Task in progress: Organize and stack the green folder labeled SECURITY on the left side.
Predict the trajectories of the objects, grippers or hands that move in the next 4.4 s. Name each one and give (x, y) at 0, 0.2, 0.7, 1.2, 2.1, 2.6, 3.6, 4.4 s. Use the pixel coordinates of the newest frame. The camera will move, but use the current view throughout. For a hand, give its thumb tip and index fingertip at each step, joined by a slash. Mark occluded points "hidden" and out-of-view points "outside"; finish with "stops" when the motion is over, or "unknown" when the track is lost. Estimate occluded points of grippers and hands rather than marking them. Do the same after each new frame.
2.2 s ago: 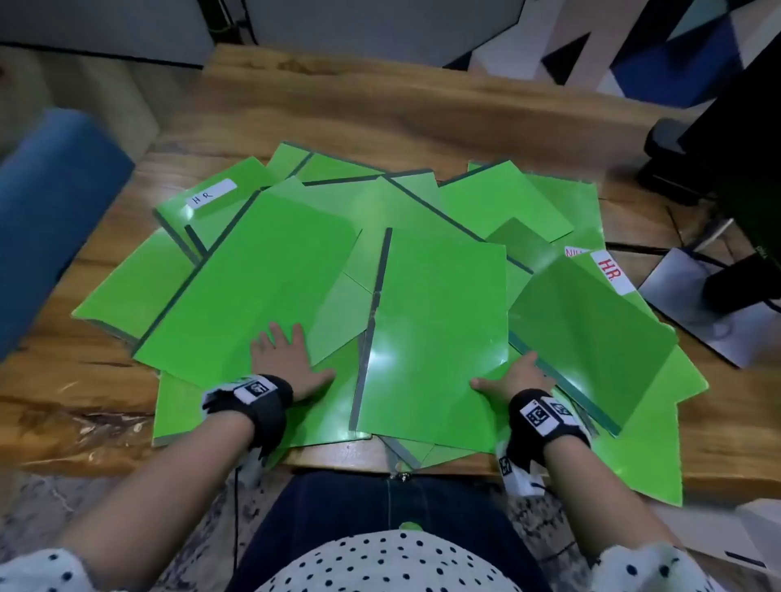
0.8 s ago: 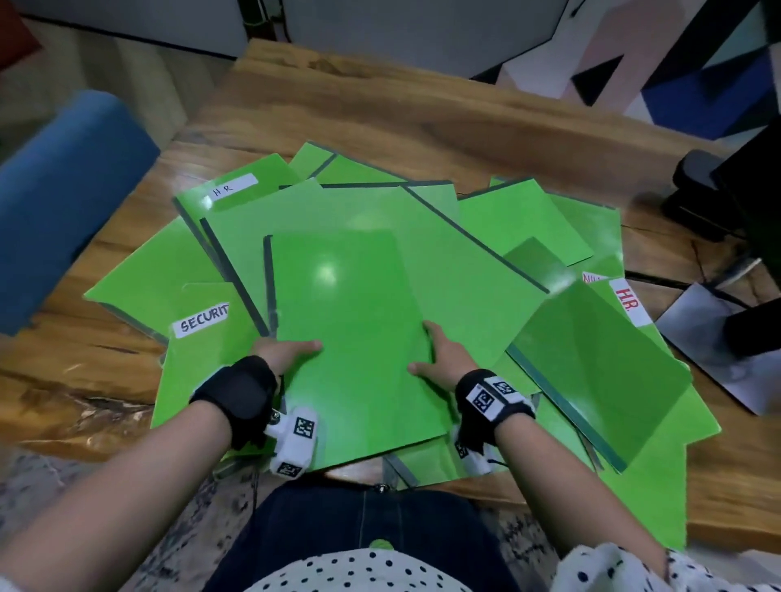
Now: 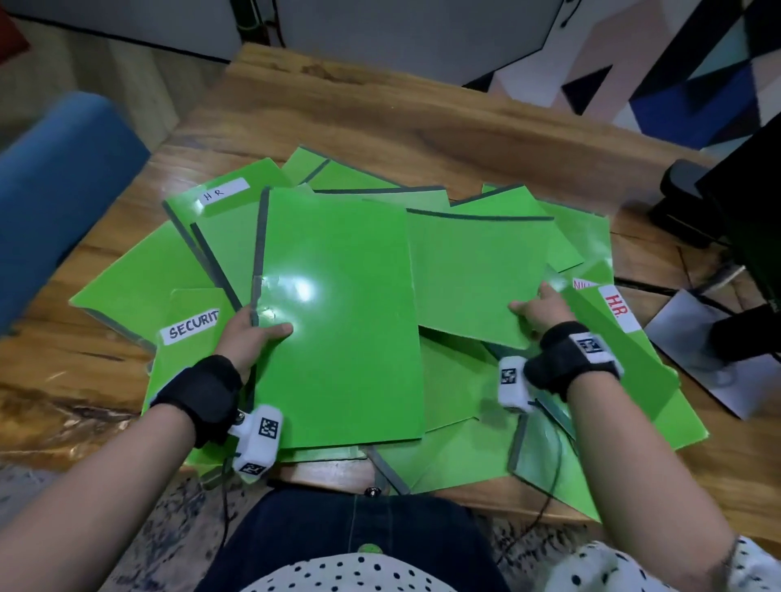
glossy green folder with worn grey spine: (339, 320) (342, 303) (364, 347) (378, 349) (377, 348) (337, 311) hidden hidden
light green folder with dark spine: (478, 275) (489, 291) (479, 295) (542, 387) (565, 312) (432, 361) (453, 305) (478, 265)
dark green folder with teal spine: (635, 366) (635, 366) (635, 366) (640, 308) (652, 196) (456, 226) hidden hidden
pale green tabbed folders: (229, 244) (229, 244) (229, 244) (229, 244) (229, 244) (229, 244) (309, 271) (316, 254)
left hand: (292, 329)/(257, 306) (297, 314)/(264, 293) (322, 340)/(286, 324) (335, 344)/(311, 327) (339, 348)/(301, 336) (331, 320)/(311, 337) (323, 320)/(269, 322) (284, 297)/(257, 285)
right hand: (510, 308)/(539, 288) (536, 280)/(553, 272) (467, 345)/(478, 340) (578, 285)/(599, 285) (589, 218)/(627, 220) (487, 286)/(519, 268) (504, 274)/(531, 269) (532, 232)/(560, 232)

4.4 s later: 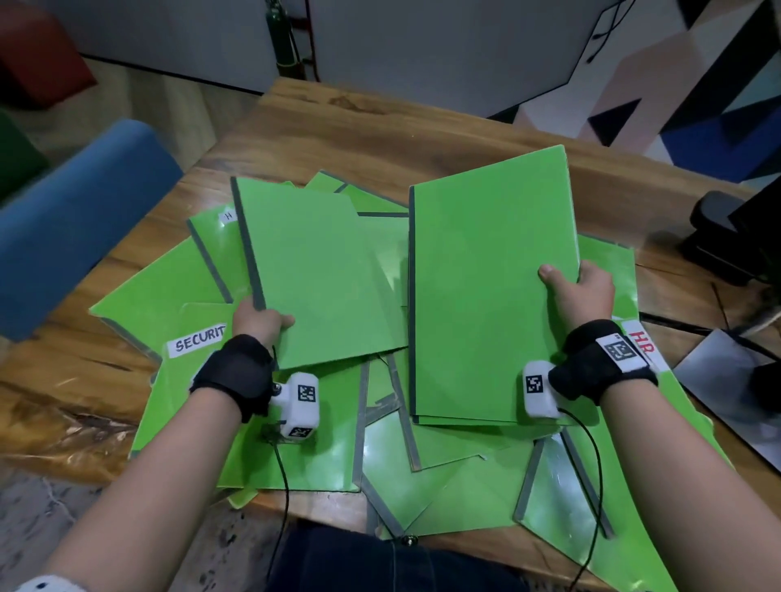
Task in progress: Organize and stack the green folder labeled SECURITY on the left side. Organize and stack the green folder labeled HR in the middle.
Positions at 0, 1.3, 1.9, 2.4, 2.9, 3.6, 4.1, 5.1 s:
light green folder with dark spine: (488, 293) (487, 274) (473, 347) (475, 375) hidden hidden hidden hidden
pale green tabbed folders: (317, 275) (369, 321) (349, 293) (402, 221) (433, 357) (476, 363) (418, 364) (361, 360)
bright green unlabeled folder: (565, 261) (565, 261) (565, 261) (565, 261) (565, 261) (565, 261) (565, 261) (497, 244)
green folder with scribbled-out label: (305, 446) (305, 446) (305, 446) (305, 446) (305, 446) (269, 400) (271, 363) hidden
left hand: (289, 317)/(264, 303) (328, 313)/(303, 310) (293, 246)/(288, 238) (327, 213)/(307, 206) (344, 376)/(342, 357) (351, 378)/(304, 349) (343, 305)/(319, 320) (319, 335)/(301, 324)
right hand: (544, 261)/(576, 262) (529, 235)/(561, 245) (525, 342)/(555, 355) (521, 356)/(542, 365) (496, 350)/(535, 346) (522, 336)/(562, 343) (478, 325)/(510, 331) (486, 319)/(491, 316)

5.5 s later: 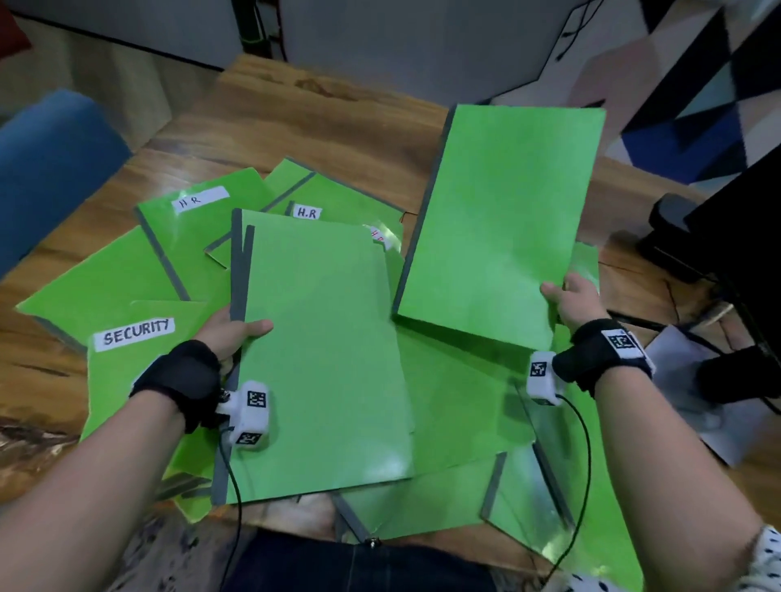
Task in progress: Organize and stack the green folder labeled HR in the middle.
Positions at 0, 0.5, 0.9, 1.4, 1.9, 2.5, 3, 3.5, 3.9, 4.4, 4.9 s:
pale green tabbed folders: (323, 360) (315, 319) (323, 315) (327, 314) (331, 303) (336, 307) (324, 320) (323, 321) (322, 324) (323, 385) (336, 259)
bright green unlabeled folder: (500, 226) (465, 360) (465, 360) (465, 360) (465, 360) (465, 360) (465, 360) (465, 360) (471, 258) (481, 202) (343, 289)
green folder with red HR label: (611, 413) (611, 413) (618, 411) (628, 408) (654, 405) (519, 348) (479, 356) (465, 345) (466, 337) (451, 314) (358, 422)
left hand: (275, 327)/(256, 316) (272, 279)/(255, 263) (284, 272)/(266, 256) (288, 270)/(269, 253) (295, 266)/(276, 245) (299, 270)/(280, 252) (285, 280)/(263, 263) (287, 281)/(263, 267) (282, 287)/(263, 272) (303, 327)/(276, 336) (322, 356)/(268, 348)
right hand: (542, 288)/(548, 295) (511, 380)/(537, 367) (530, 445)/(564, 382) (540, 448)/(556, 409) (603, 403)/(624, 376) (455, 352)/(453, 353) (490, 388)/(561, 376) (495, 362)/(538, 353) (519, 335)/(546, 328) (506, 309)/(530, 295) (415, 402)/(430, 395)

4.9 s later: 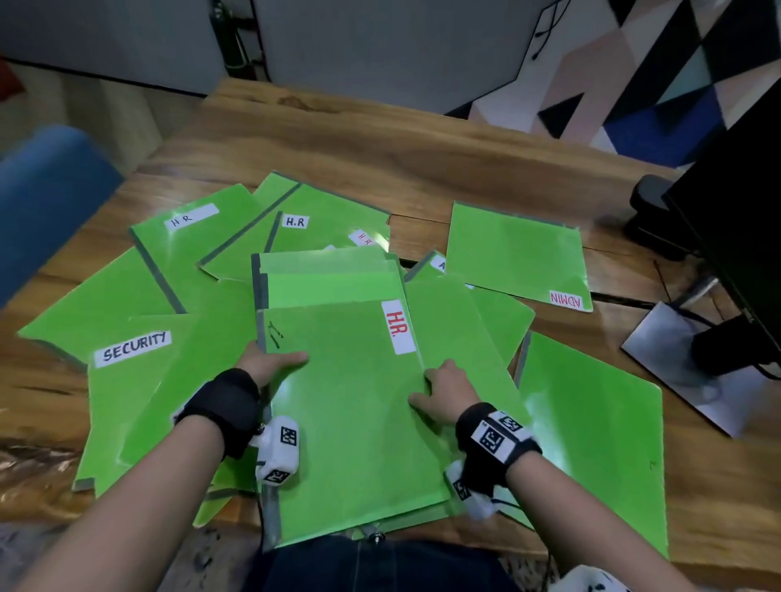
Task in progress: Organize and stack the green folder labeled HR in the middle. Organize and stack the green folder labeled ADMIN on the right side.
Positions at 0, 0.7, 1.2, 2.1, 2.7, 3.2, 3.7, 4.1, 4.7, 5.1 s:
pale green tabbed folders: (323, 261) (325, 261) (325, 254) (325, 255) (324, 254) (304, 253) (320, 252) stops
bright green unlabeled folder: (330, 287) (332, 288) (333, 281) (332, 284) (330, 283) (307, 283) hidden hidden hidden hidden
green folder with red HR label: (354, 415) (357, 412) (350, 399) (349, 402) (351, 398) (331, 414) (285, 370) hidden hidden hidden
green unlabeled folder with grey spine: (458, 330) (463, 340) (523, 366) (546, 396) (564, 356) (437, 242) (385, 366) (351, 367) (353, 370) (351, 374)
shiny green folder with grey spine: (592, 433) (592, 433) (592, 433) (592, 433) (534, 467) (433, 399) (374, 472) (363, 475) (364, 482) (362, 485)
green folder with black ADMIN label: (488, 305) (488, 305) (488, 305) (488, 305) (488, 305) (488, 305) (488, 305) (457, 308) (469, 308) (478, 256)
left hand: (316, 356)/(264, 353) (303, 361)/(261, 354) (301, 350)/(261, 341) (301, 351)/(265, 342) (301, 350)/(263, 340) (302, 353)/(265, 344) (312, 326)/(271, 342) (307, 352)/(262, 342) (304, 359)/(271, 346) (302, 361)/(272, 348)
right hand: (411, 395)/(426, 387) (483, 335)/(507, 320) (580, 380)/(594, 377) (589, 450)/(628, 456) (640, 371)/(651, 380) (511, 232)/(533, 226) (446, 355)/(462, 320) (470, 353)/(491, 343) (476, 341)/(504, 336) (526, 277)/(549, 253)

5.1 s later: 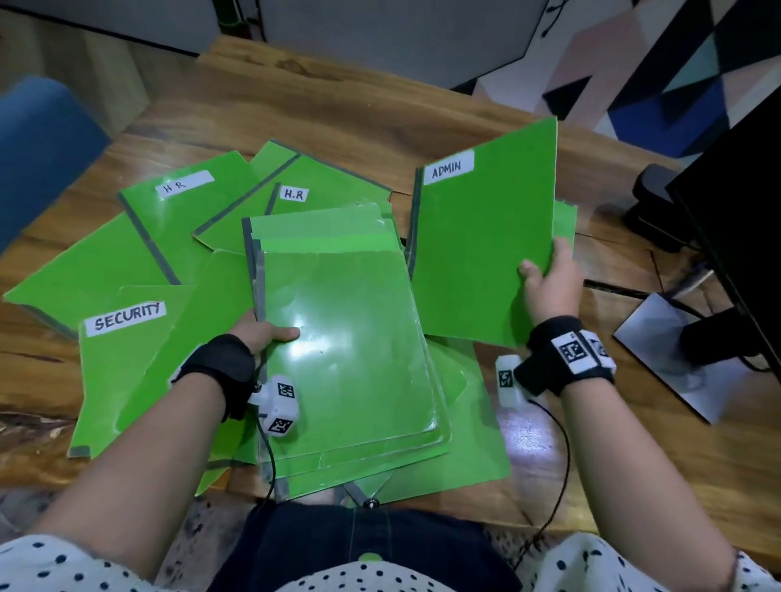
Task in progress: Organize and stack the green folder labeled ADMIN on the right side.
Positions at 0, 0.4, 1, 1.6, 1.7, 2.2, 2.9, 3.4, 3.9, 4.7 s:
pale green tabbed folders: (317, 225) (297, 233) (316, 232) (313, 231) (314, 231) (304, 225) (252, 234) (274, 238) (313, 236) (311, 234)
green unlabeled folder with grey spine: (348, 352) (339, 373) hidden hidden hidden hidden hidden hidden hidden hidden
green folder with black ADMIN label: (482, 238) (460, 228) (345, 364) (350, 366) (349, 367) (339, 365) (250, 375) (262, 385) (352, 369) (284, 374)
light green folders with wide grey tape spine: (470, 439) (470, 439) (470, 439) (450, 373) (451, 376) (478, 374) (382, 393) (390, 401) (512, 275) (384, 383)
left hand: (300, 336)/(269, 322) (301, 330)/(268, 326) (301, 330)/(263, 335) (296, 335)/(260, 326) (297, 335)/(259, 324) (280, 316)/(248, 319) (240, 333)/(203, 341) (259, 339)/(226, 346) (294, 332)/(256, 333) (312, 296)/(283, 310)
right hand: (529, 261)/(554, 238) (517, 232)/(550, 213) (411, 349)/(427, 332) (454, 378)/(484, 378) (458, 376)/(494, 373) (524, 312)/(526, 324) (443, 330)/(454, 344) (440, 344)/(452, 342) (571, 214)/(568, 203) (452, 345)/(461, 349)

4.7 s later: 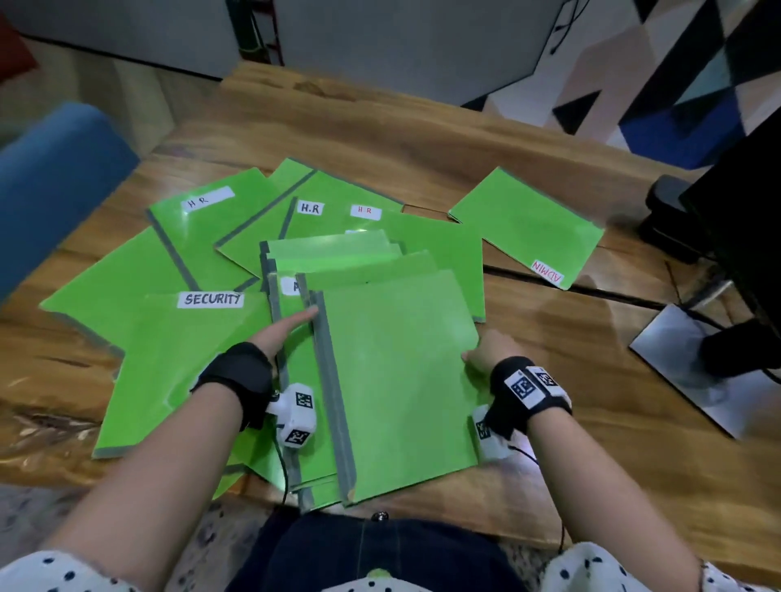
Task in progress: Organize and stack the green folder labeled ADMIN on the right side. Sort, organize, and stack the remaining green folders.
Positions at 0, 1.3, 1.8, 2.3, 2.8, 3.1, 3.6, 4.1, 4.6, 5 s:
pale green tabbed folders: (327, 245) (403, 185) (404, 169) (402, 173) (390, 169) (392, 171) (420, 200) (434, 227) (447, 252) (447, 252)
light green folders with wide grey tape spine: (400, 385) (437, 335) (441, 324) (443, 324) (433, 321) (435, 321) (450, 331) (446, 430) stops
green folder with scribbled-out label: hidden (291, 386) (285, 331) (275, 349) (270, 359) (269, 358) (292, 266) (424, 270) (395, 351) (424, 357)
green folder labeled SECURITY: (189, 354) (189, 354) (233, 460) (286, 433) (295, 442) (308, 429) hidden (447, 389) (488, 330) (497, 336)
left hand: (328, 304)/(299, 319) (269, 379)/(216, 367) (233, 279)/(236, 237) (246, 371)/(181, 384) (237, 380)/(158, 380) (240, 373)/(180, 394) (238, 241)/(221, 202) (411, 171)/(432, 128) (354, 311)/(304, 283) (381, 373)/(349, 344)
right hand: (465, 354)/(474, 358) (484, 291)/(497, 294) (492, 273)/(537, 275) (486, 275)/(535, 273) (482, 272)/(531, 263) (481, 271)/(531, 262) (492, 281)/(529, 285) (513, 320)/(518, 341) (528, 326)/(520, 353) (505, 342)/(510, 367)

